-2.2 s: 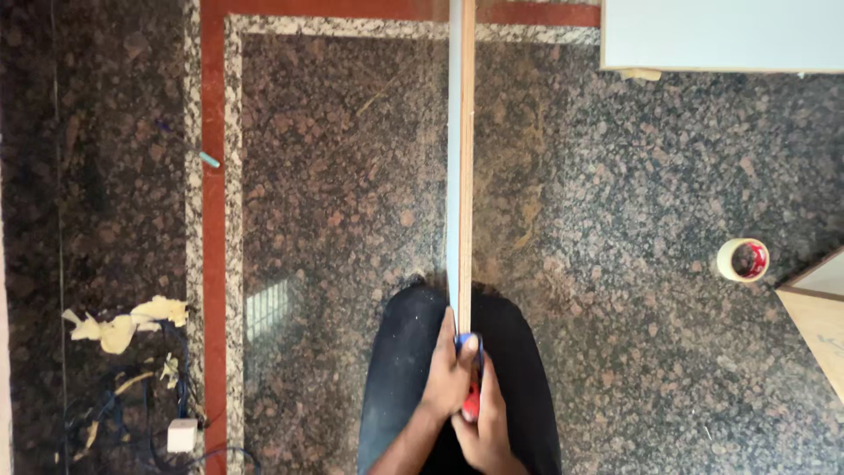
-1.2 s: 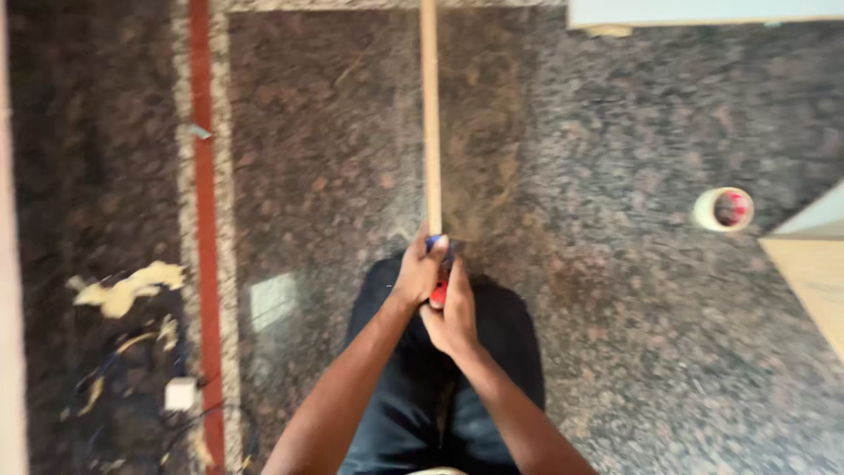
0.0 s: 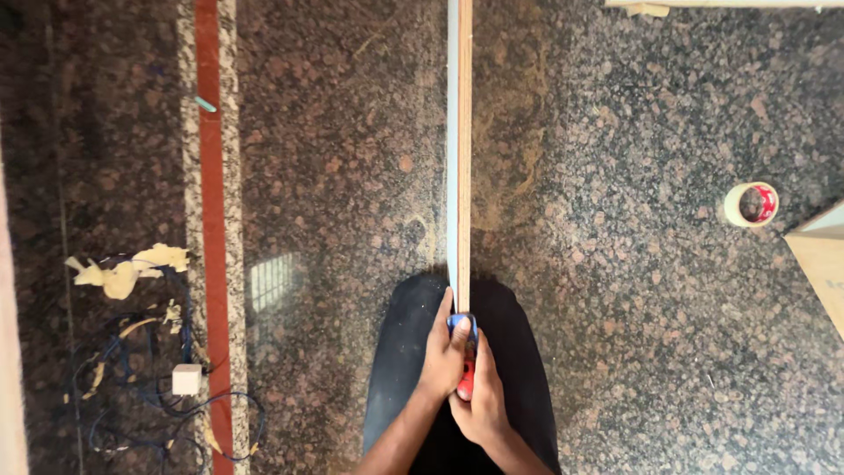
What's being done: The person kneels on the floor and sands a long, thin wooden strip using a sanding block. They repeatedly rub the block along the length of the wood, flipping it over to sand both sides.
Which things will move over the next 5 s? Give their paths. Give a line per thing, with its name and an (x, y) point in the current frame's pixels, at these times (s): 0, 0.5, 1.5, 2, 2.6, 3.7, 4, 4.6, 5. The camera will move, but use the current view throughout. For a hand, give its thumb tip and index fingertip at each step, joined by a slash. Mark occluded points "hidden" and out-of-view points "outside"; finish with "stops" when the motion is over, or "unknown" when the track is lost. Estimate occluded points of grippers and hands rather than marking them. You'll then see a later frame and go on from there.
blue and red hand plane: (464, 356) (473, 255) (476, 294) (472, 288) (472, 309) (467, 267) (463, 335) (460, 340) (466, 218)
left hand: (466, 318)/(448, 287) (475, 226)/(457, 206) (473, 257)/(456, 241) (477, 246)/(455, 224) (472, 279)/(452, 255) (466, 240)/(453, 214) (463, 302)/(450, 272) (466, 307)/(456, 278) (470, 184)/(462, 171)
right hand: (451, 376)/(478, 326) (454, 280)/(479, 239) (455, 312)/(474, 269) (454, 307)/(479, 259) (460, 347)/(494, 303) (449, 295)/(486, 255) (445, 353)/(479, 315) (436, 364)/(472, 321) (446, 242)/(483, 212)

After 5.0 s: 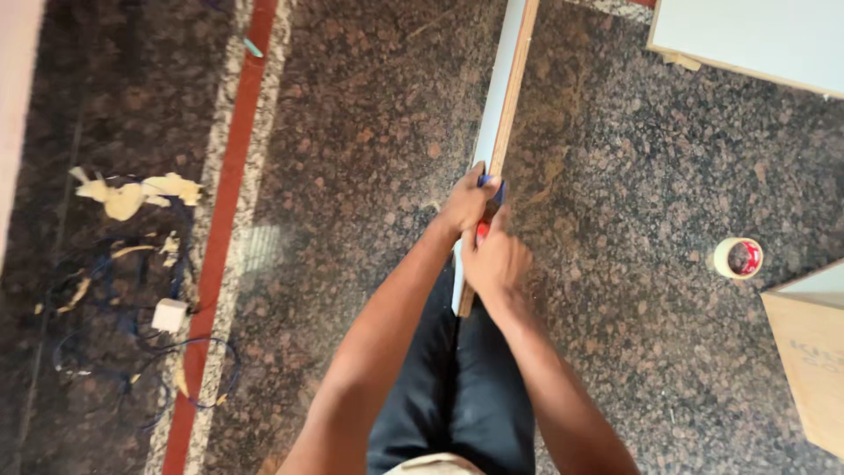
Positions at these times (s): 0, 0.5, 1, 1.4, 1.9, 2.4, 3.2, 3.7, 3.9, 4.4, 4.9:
blue and red hand plane: (488, 211) (476, 294) (471, 315) (496, 211) (467, 329) (479, 269) (456, 337) (492, 194) (466, 327) (488, 190) (475, 277)
left hand: (496, 182)/(489, 170) (483, 258)/(466, 233) (479, 280)/(464, 250) (504, 182)/(486, 183) (469, 306)/(456, 275) (479, 252)/(471, 216) (467, 295)/(456, 264) (502, 164)/(492, 154) (469, 301)/(463, 271) (494, 162)/(490, 157) (483, 245)/(471, 222)
right hand: (470, 227)/(510, 206) (458, 308)/(494, 283) (449, 327)/(489, 297) (476, 222)/(507, 208) (446, 343)/(483, 311) (458, 281)/(494, 255) (436, 347)/(477, 313) (470, 209)/(511, 188) (443, 340)/(481, 309) (465, 203)/(505, 186) (454, 291)/(490, 263)

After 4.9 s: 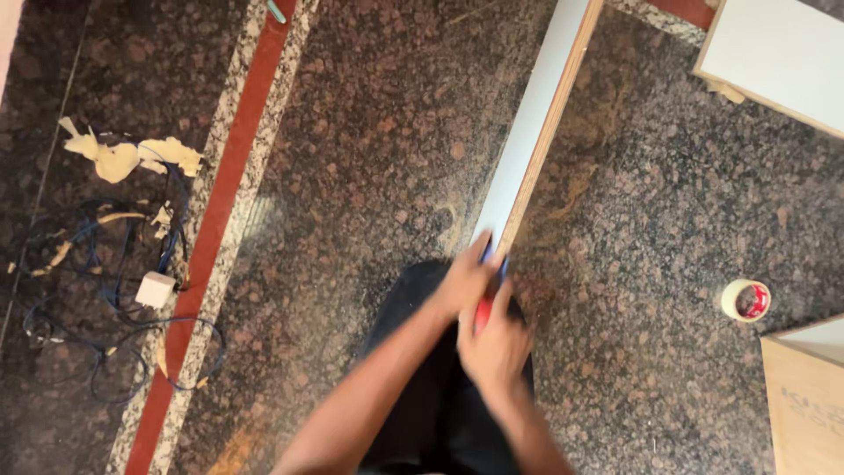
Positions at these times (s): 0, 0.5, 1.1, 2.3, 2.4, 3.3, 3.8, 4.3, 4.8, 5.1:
blue and red hand plane: (489, 289) (470, 341) (507, 243) (515, 230) (512, 233) (497, 286) (537, 184) (464, 349) (503, 244) (470, 328)
left hand: (500, 256)/(489, 228) (479, 300)/(470, 269) (513, 216)/(505, 199) (528, 206)/(510, 205) (530, 193)/(516, 196) (500, 259)/(495, 247) (547, 156)/(528, 158) (468, 321)/(464, 293) (507, 220)/(499, 198) (477, 292)/(470, 266)
right hand: (468, 304)/(509, 279) (448, 352)/(489, 324) (487, 262)/(521, 246) (492, 252)/(535, 237) (494, 247)/(539, 229) (476, 306)/(521, 281) (517, 195)/(561, 182) (442, 370)/(486, 338) (483, 267)/(527, 240) (450, 341)/(492, 312)

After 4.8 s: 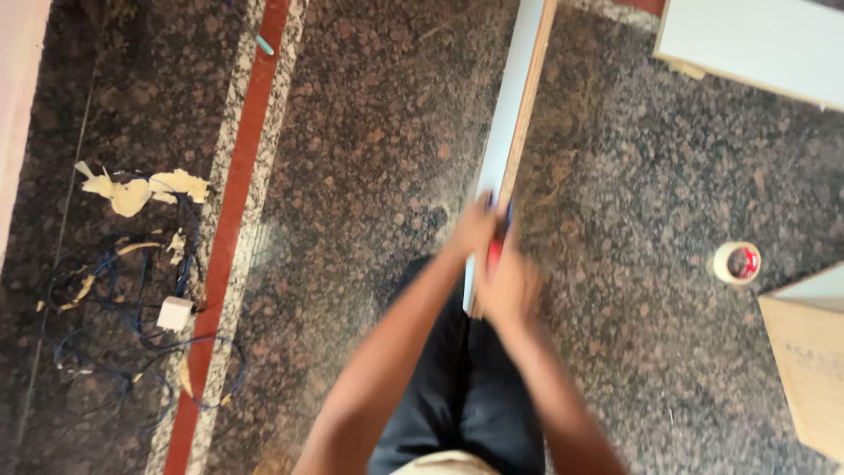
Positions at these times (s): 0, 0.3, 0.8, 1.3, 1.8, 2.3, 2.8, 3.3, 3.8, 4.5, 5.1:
blue and red hand plane: (497, 234) (475, 315) (490, 278) (502, 193) (473, 316) (487, 269) (501, 189) (483, 313) (491, 288) (504, 232) (511, 188)
left hand: (499, 213)/(490, 194) (479, 283)/(470, 260) (494, 248)/(482, 223) (509, 162)/(504, 170) (479, 287)/(469, 265) (488, 247)/(482, 226) (509, 161)/(504, 169) (489, 276)/(478, 252) (495, 257)/(485, 256) (512, 203)/(494, 207) (518, 162)/(502, 164)
right hand: (480, 254)/(517, 224) (457, 326)/(493, 295) (471, 291)/(507, 261) (484, 203)/(515, 195) (458, 330)/(494, 300) (469, 284)/(504, 254) (484, 200)/(522, 184) (465, 322)/(502, 293) (472, 304)/(509, 276) (489, 248)/(521, 228) (495, 205)/(533, 185)

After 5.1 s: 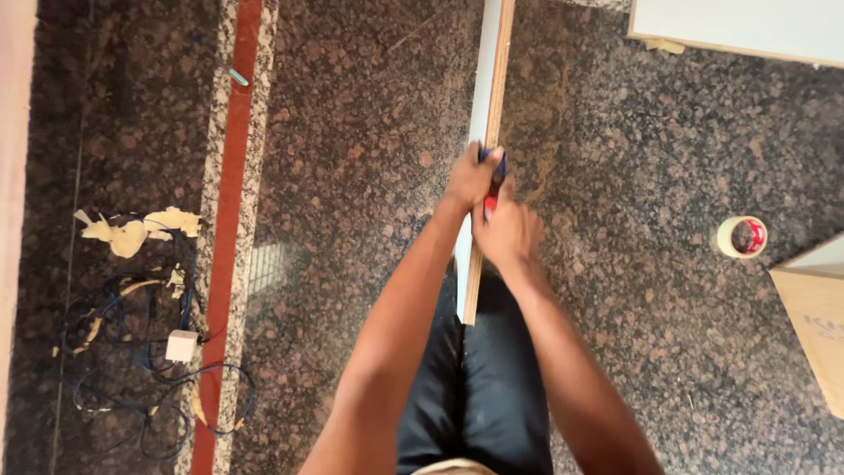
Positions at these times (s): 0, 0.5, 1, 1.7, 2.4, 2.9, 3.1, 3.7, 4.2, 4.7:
blue and red hand plane: (491, 183) (475, 308) (485, 178) (497, 88) (492, 74) (474, 268) (484, 175) (475, 254) (489, 136) (485, 193)
left hand: (496, 157)/(482, 160) (479, 269)/(466, 252) (489, 163)/(482, 164) (506, 64)/(499, 85) (490, 59)/(490, 77) (475, 235)/(461, 219) (488, 147)/(475, 136) (480, 217)/(461, 201) (492, 122)/(482, 129) (488, 167)/(476, 163)
right hand: (474, 204)/(510, 179) (458, 319)/(493, 285) (469, 190)/(500, 173) (484, 99)/(510, 94) (474, 95)/(498, 96) (456, 276)/(492, 240) (470, 179)/(501, 161) (457, 257)/(496, 222) (472, 148)/(505, 132) (470, 210)/(504, 182)

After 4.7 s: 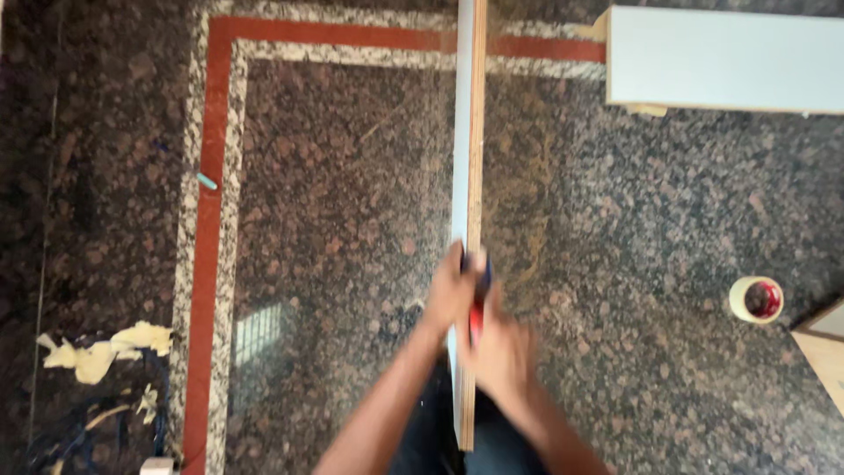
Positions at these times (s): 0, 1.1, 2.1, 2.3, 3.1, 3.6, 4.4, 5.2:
blue and red hand plane: (476, 294) (470, 278) (466, 352) (467, 216) (471, 174) (475, 304) (473, 301) (465, 295)
left hand: (477, 262)/(464, 254) (469, 250)/(464, 241) (463, 312)/(452, 296) (471, 193)/(467, 205) (474, 149)/(473, 167) (476, 263)/(462, 261) (472, 260)/(462, 261) (462, 261)/(458, 256)
right hand: (461, 322)/(495, 284) (450, 299)/(488, 262) (449, 369)/(483, 322) (451, 246)/(489, 213) (454, 201)/(490, 175) (458, 319)/(496, 281) (456, 317)/(495, 274) (451, 316)/(486, 275)

